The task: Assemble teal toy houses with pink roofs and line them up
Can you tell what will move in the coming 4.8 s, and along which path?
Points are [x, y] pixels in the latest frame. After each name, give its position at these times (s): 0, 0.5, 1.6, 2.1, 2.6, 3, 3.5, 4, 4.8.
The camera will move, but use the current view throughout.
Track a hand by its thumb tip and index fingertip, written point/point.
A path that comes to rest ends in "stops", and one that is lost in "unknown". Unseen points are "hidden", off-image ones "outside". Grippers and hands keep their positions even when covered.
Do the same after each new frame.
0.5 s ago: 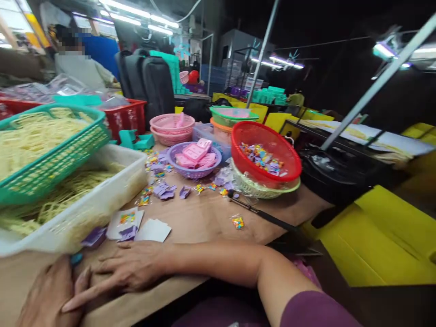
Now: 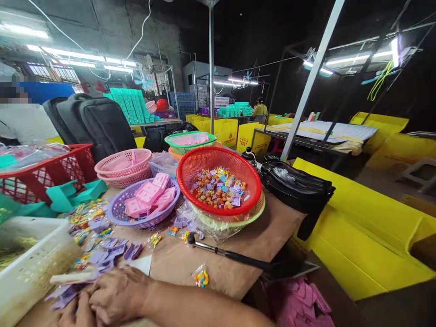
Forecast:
pink roof panel: hidden hidden hidden [127, 193] [124, 233] [121, 275] [152, 281] stops
teal house body: hidden hidden hidden hidden hidden hidden [46, 196] [71, 209] [117, 231]
right hand: [87, 312]/[94, 302] [107, 279]/[115, 275] [130, 217]/[132, 216] [133, 185]/[137, 190] outside [144, 253]/[136, 252] [102, 235]/[92, 240] [100, 263]/[90, 268] [105, 239]/[98, 234]

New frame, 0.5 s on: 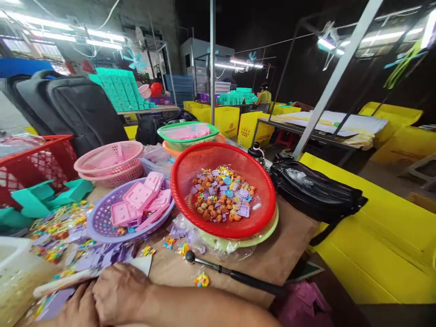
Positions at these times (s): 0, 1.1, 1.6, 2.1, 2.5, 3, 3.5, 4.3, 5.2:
pink roof panel: hidden hidden [112, 201] [110, 250] [107, 301] [147, 302] stops
teal house body: hidden hidden hidden hidden hidden [6, 204] [39, 221] [98, 251] [81, 280]
teal house body: hidden hidden hidden hidden hidden hidden hidden [2, 200] [65, 197]
right hand: [92, 301]/[103, 294] [119, 226]/[121, 224] [117, 193]/[124, 196] outside [135, 274]/[126, 272] [76, 262]/[61, 269] [78, 290]/[65, 297] [77, 269]/[73, 256] [58, 296]/[73, 300]

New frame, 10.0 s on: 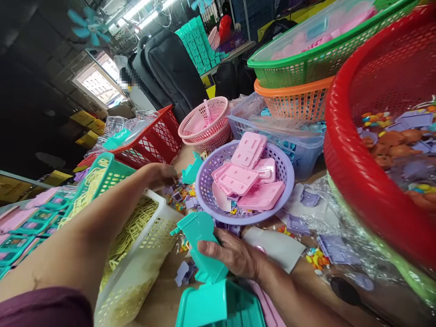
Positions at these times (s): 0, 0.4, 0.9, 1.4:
teal house body: [203, 245] [201, 246] [181, 273] outside
teal house body: [218, 306] [218, 306] [218, 306] outside
left hand: [185, 183]/[180, 183] [199, 189]/[199, 193] outside/[125, 295] outside
right hand: [197, 244]/[190, 243] [196, 245]/[190, 244] [170, 291]/[172, 234] outside

